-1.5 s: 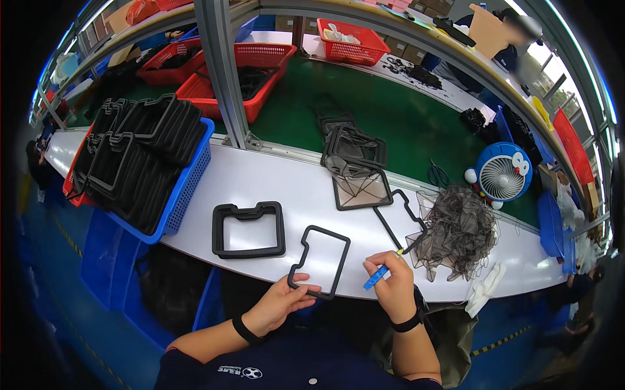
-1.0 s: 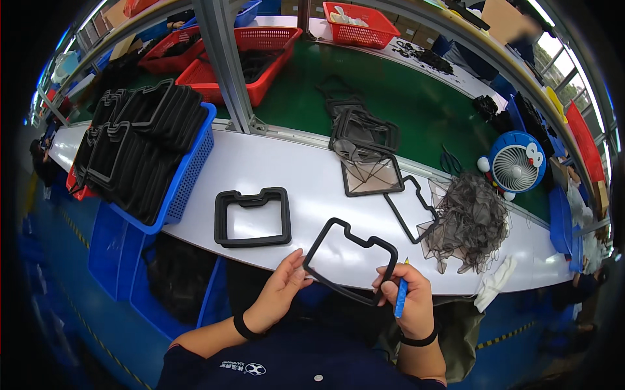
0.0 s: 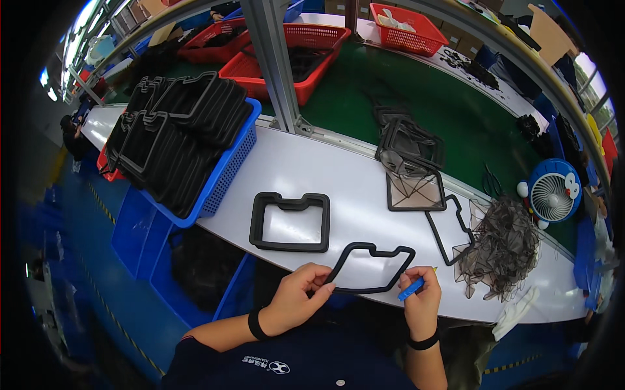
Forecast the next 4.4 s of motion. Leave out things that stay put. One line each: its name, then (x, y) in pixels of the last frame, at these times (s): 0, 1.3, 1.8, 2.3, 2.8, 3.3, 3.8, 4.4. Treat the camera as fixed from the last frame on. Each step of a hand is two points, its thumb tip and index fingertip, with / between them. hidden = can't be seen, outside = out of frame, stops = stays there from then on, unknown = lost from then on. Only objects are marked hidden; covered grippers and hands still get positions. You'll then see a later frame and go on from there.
blue craft knife: (413, 288) (445, 274) (457, 215) (477, 260) (489, 273) (470, 275) (464, 277) (463, 275)
black notched plastic frame: (370, 268) (293, 220) stops
black notched plastic frame: (449, 229) (449, 229) (444, 227) (459, 258) (463, 254) (467, 265) stops
left hand: (331, 288)/(333, 276) (272, 250)/(273, 232) (376, 310)/(388, 300) (437, 254)/(440, 230) (454, 250)/(455, 244) (456, 256)/(461, 250) (453, 258)/(461, 252) (451, 258)/(461, 256)
right hand: (403, 277)/(408, 276) (443, 267)/(447, 267) (455, 208)/(463, 205) (470, 250)/(475, 245) (498, 257)/(510, 236) (463, 274)/(483, 245) (456, 275)/(475, 246) (455, 272)/(473, 247)

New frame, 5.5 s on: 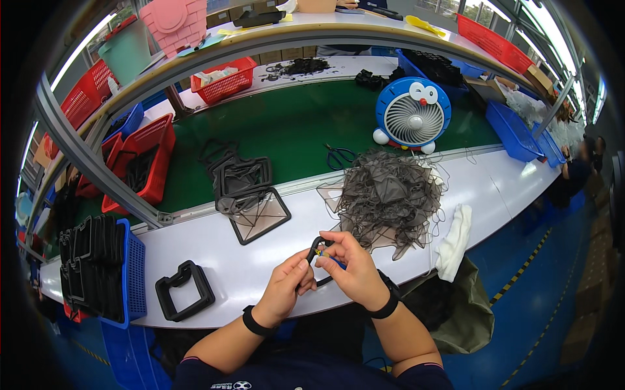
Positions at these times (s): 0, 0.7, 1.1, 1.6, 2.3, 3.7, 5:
right hand: (319, 261)/(323, 236) (315, 268)/(318, 239) (316, 269)/(317, 240) (317, 268)/(318, 242) (317, 267)/(317, 244) (397, 198)/(402, 200) (339, 258)/(340, 222)

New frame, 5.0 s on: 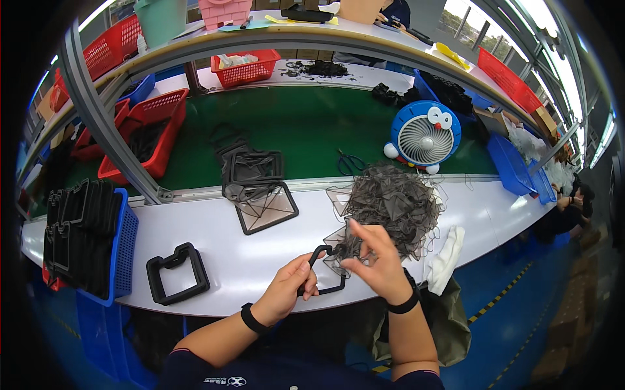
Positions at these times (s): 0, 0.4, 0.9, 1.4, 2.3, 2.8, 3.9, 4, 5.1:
blue craft knife: hidden hidden hidden hidden hidden hidden (346, 275) (347, 271) (282, 286)
black notched plastic frame: (323, 270) (320, 279) (326, 281) (326, 274) (326, 272) (312, 276) (307, 282) (306, 282) (292, 289)
left hand: (306, 261)/(324, 256) (311, 277)/(327, 265) (312, 282)/(327, 267) (311, 284)/(321, 263) (313, 286)/(320, 263) (289, 269)/(310, 259) (310, 337)/(330, 327) (309, 334)/(326, 323) (268, 288)/(267, 278)
right hand: (346, 259)/(351, 225) (313, 254)/(307, 246) (317, 268)/(318, 256) (324, 273)/(323, 259) (326, 275)/(320, 263) (314, 281)/(317, 270) (339, 274)/(342, 262) (341, 272)/(343, 262) (277, 285)/(277, 278)

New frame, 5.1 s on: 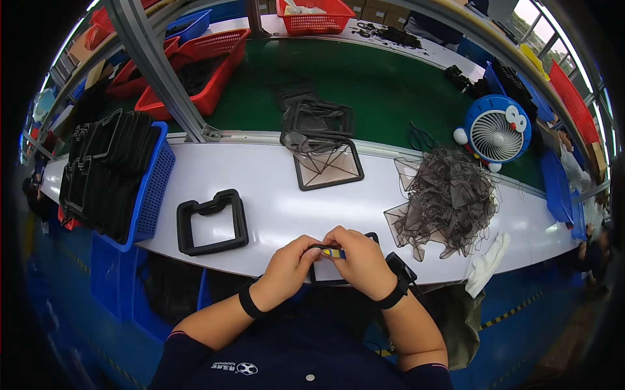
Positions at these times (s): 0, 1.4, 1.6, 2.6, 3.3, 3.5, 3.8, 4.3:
blue craft knife: (333, 253) (375, 295) (364, 304) (407, 254) (369, 264) (404, 253) (383, 280) (326, 245)
black notched plastic frame: (342, 259) (348, 287) (341, 296) (308, 266) (322, 257) (329, 259) (331, 259) (252, 231)
left hand: (316, 253)/(317, 241) (329, 284)/(328, 269) (328, 301)/(327, 293) (281, 258)/(292, 246) (286, 273)/(294, 272) (270, 274)/(277, 271) (296, 266)/(290, 250) (219, 253)/(203, 226)
right hand: (328, 252)/(330, 244) (358, 290)/(361, 289) (346, 299)/(349, 297) (397, 239)/(398, 244) (361, 257)/(361, 247) (391, 254)/(391, 245) (367, 273)/(378, 271) (297, 244)/(309, 234)

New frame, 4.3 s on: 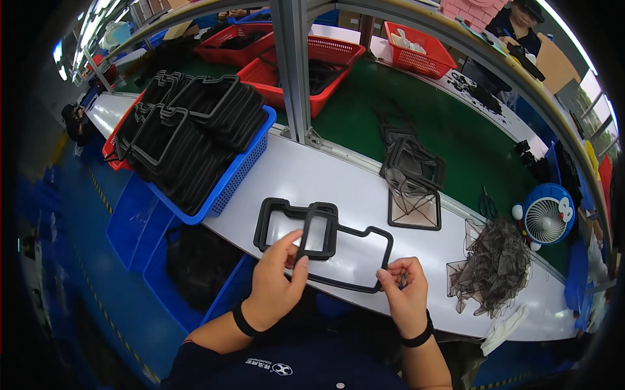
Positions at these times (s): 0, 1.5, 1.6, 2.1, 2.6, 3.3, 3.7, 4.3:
blue craft knife: (402, 280) (395, 306) (380, 304) (382, 314) (374, 318) (506, 266) (493, 277) (411, 292)
black notched plastic frame: (344, 251) (294, 225) stops
black notched plastic frame: (414, 208) (380, 270) (381, 268) (383, 268) (382, 269) (380, 282) (375, 277) (387, 282)
gray mesh panel: (414, 210) (379, 270) (380, 268) (381, 269) (382, 270) (378, 283) (372, 276) (389, 276)
left hand: (303, 261)/(299, 232) (352, 281)/(357, 263) (351, 280)/(355, 260) (355, 281)/(358, 260) (355, 282)/(360, 260) (342, 285)/(354, 261) (388, 315)/(395, 300) (376, 300)/(385, 283)
right hand: (378, 272)/(390, 267) (392, 297)/(384, 277) (386, 305)/(378, 280) (366, 302)/(371, 289) (362, 305)/(368, 298) (504, 258)/(507, 258) (485, 266)/(489, 267) (386, 289)/(401, 269)

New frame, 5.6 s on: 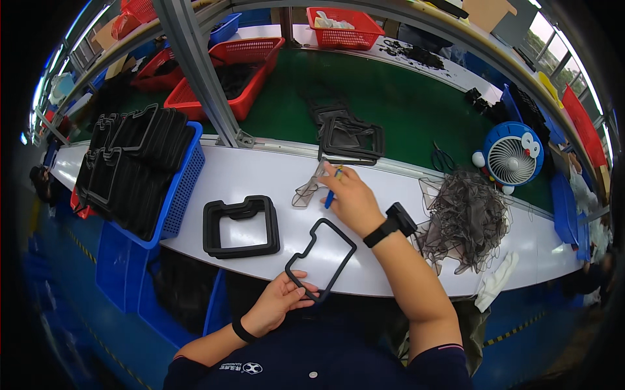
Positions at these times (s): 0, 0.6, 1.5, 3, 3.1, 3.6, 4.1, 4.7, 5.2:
blue craft knife: (331, 195) (476, 198) (477, 218) (361, 253) (324, 238) (370, 217) (387, 208) (352, 243) (341, 245)
black notched plastic frame: (321, 259) (334, 267) (370, 255) (298, 243) (256, 232) (241, 226) stops
bunch of black plastic frames: (352, 140) (352, 140) (352, 140) (352, 140) (352, 140) (352, 140) (395, 182) (361, 211) (360, 212)
left hand: (301, 287)/(305, 274) (344, 286)/(354, 255) (393, 305)/(407, 285) (262, 266)/(250, 233) (224, 253)/(211, 223) (198, 232)/(207, 219) (224, 262)/(229, 248) (332, 258)/(333, 245) (327, 256)/(332, 247)
right hand: (329, 199)/(324, 181) (462, 192)/(465, 191) (477, 216)/(480, 211) (338, 259)/(349, 234) (300, 246)/(309, 222) (357, 210)/(359, 211) (387, 205)/(390, 197) (347, 244)/(348, 230) (348, 242)/(343, 232)

